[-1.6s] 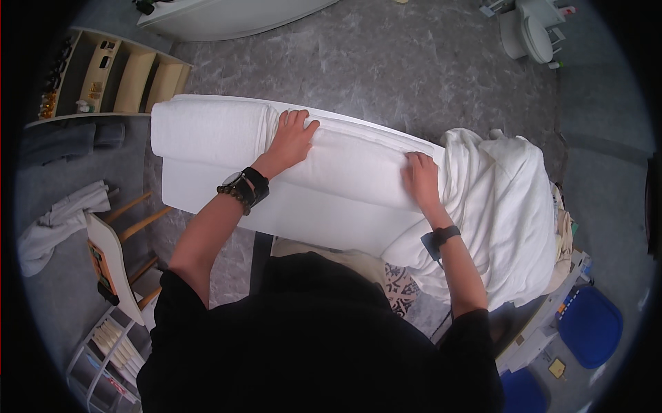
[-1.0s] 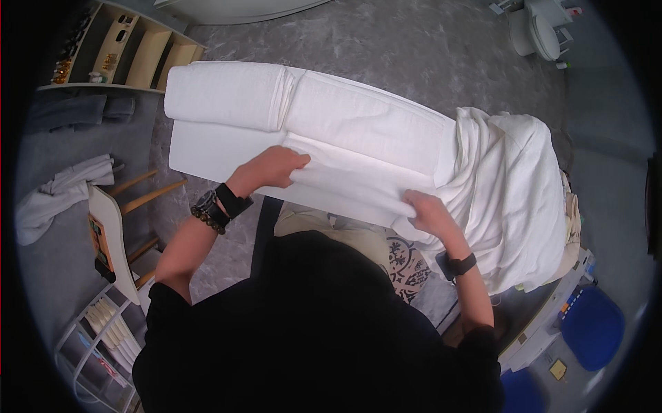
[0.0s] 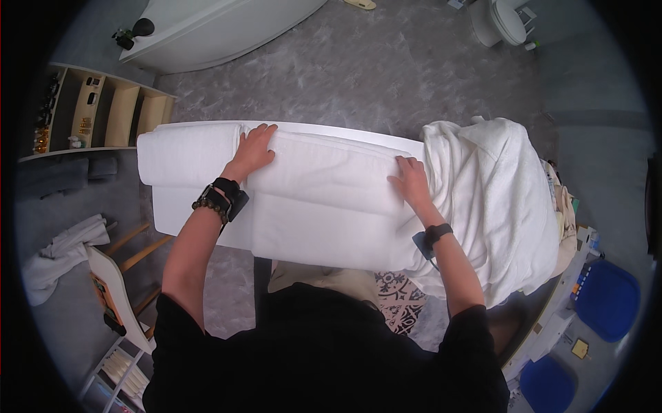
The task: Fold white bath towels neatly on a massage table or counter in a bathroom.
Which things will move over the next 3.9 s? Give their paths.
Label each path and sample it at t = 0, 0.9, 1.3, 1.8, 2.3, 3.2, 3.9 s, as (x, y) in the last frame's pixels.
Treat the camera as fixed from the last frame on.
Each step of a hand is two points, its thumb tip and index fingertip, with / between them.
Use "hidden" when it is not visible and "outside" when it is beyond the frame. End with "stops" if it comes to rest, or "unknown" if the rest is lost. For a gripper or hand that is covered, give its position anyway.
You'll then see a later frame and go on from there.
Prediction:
white folded bath towel: (333, 196) (326, 209) (315, 204) stops
left hand: (267, 151)/(273, 128) (253, 197)/(254, 188) (254, 238)/(260, 236) (260, 227)/(252, 220) (274, 245)/(272, 233) (296, 248)/(301, 238) (292, 250)/(296, 249)
right hand: (394, 178)/(400, 160) (406, 221)/(403, 210) (390, 256)/(380, 250) (375, 265)/(375, 250) (367, 258)/(368, 247) (364, 263)/(361, 260) (358, 263)/(357, 257)

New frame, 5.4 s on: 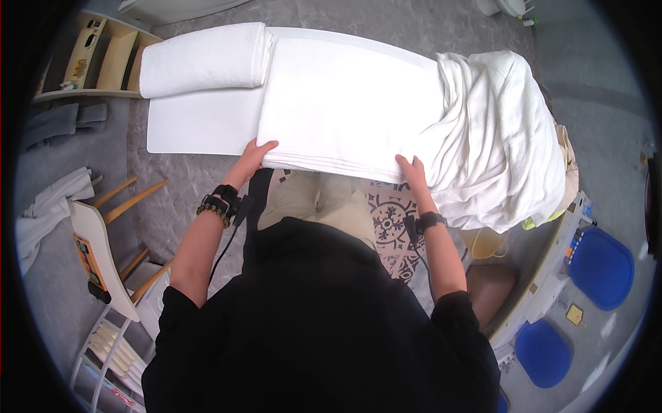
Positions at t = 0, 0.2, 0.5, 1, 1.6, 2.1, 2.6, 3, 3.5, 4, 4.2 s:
white folded bath towel: (341, 107) (338, 111) (338, 130) (342, 106) (347, 89) (341, 82) (334, 89) (341, 98) (335, 105) (351, 110) (365, 93)
left hand: (276, 141)/(275, 139) (271, 143)/(270, 139) (255, 137)/(251, 124) (270, 103)/(260, 94) (287, 91)/(283, 65) (288, 80)/(288, 70) (298, 85)/(297, 51) (300, 94)/(294, 72) (291, 76)/(291, 66) (318, 118)/(310, 125) (341, 63)/(332, 54)
right hand: (398, 155)/(403, 162) (396, 162)/(404, 163) (413, 166)/(423, 151) (415, 117)/(412, 115) (406, 109)/(411, 85) (389, 87)/(394, 79) (384, 92)/(391, 63) (384, 101)/(393, 81) (391, 92)/(393, 84) (406, 115)/(410, 108) (392, 139)/(397, 140)

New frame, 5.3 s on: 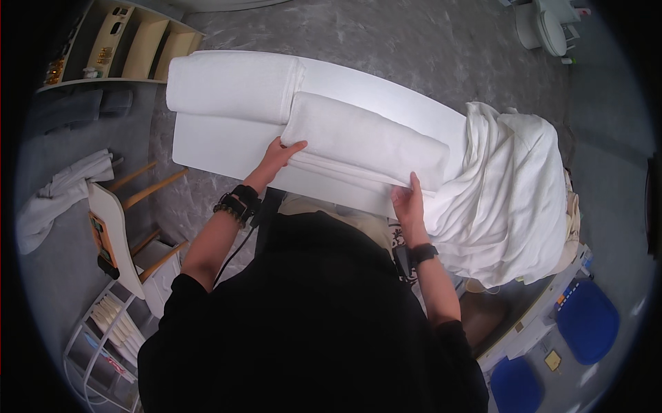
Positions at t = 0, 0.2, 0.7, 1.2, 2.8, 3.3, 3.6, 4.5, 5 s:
white folded bath towel: (364, 142) (368, 135) (370, 134) (372, 127) (367, 151) (365, 159) (364, 161) (363, 156) (361, 156)
left hand: (302, 141)/(295, 144) (297, 128)/(297, 131) (318, 151)/(319, 149) (309, 106)/(314, 98) (303, 188)/(300, 180) (295, 136)/(295, 122) (335, 106)/(340, 97) (344, 104)/(342, 100) (344, 96)/(339, 94)
right hand: (412, 175)/(406, 178) (432, 159)/(427, 156) (394, 180)/(398, 164) (381, 195)/(389, 171) (408, 217)/(418, 215) (434, 180)/(436, 177) (427, 138)/(427, 133) (413, 132)/(414, 123) (414, 120)/(422, 119)

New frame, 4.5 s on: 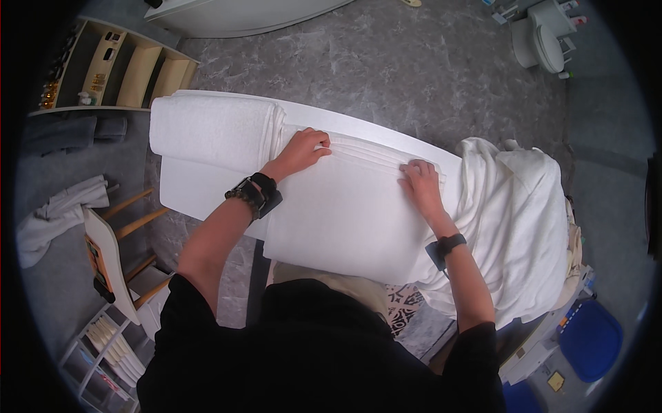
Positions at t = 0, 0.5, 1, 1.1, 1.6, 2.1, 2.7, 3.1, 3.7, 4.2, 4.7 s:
white folded bath towel: (350, 206) (348, 205) (351, 206) (351, 206) (351, 209) (358, 217) (355, 213) (357, 211) (356, 217) (271, 202) (193, 134)
left hand: (328, 151)/(326, 147) (329, 142)/(323, 139) (268, 198)/(258, 183) (267, 221)/(252, 207) (282, 247)/(281, 234) (277, 199)/(285, 197) (291, 177)/(286, 170) (298, 178)/(280, 170) (302, 201)/(299, 191) (198, 177)/(198, 150) (152, 121)/(160, 118)
right hand: (404, 180)/(405, 170) (405, 166)/(413, 165) (423, 230)/(439, 222) (410, 248)/(424, 241) (396, 264)/(405, 254) (445, 238)/(433, 234) (426, 220)/(434, 214) (429, 213)/(436, 214) (431, 226)/(424, 219) (397, 216)/(397, 199) (266, 115)/(280, 119)

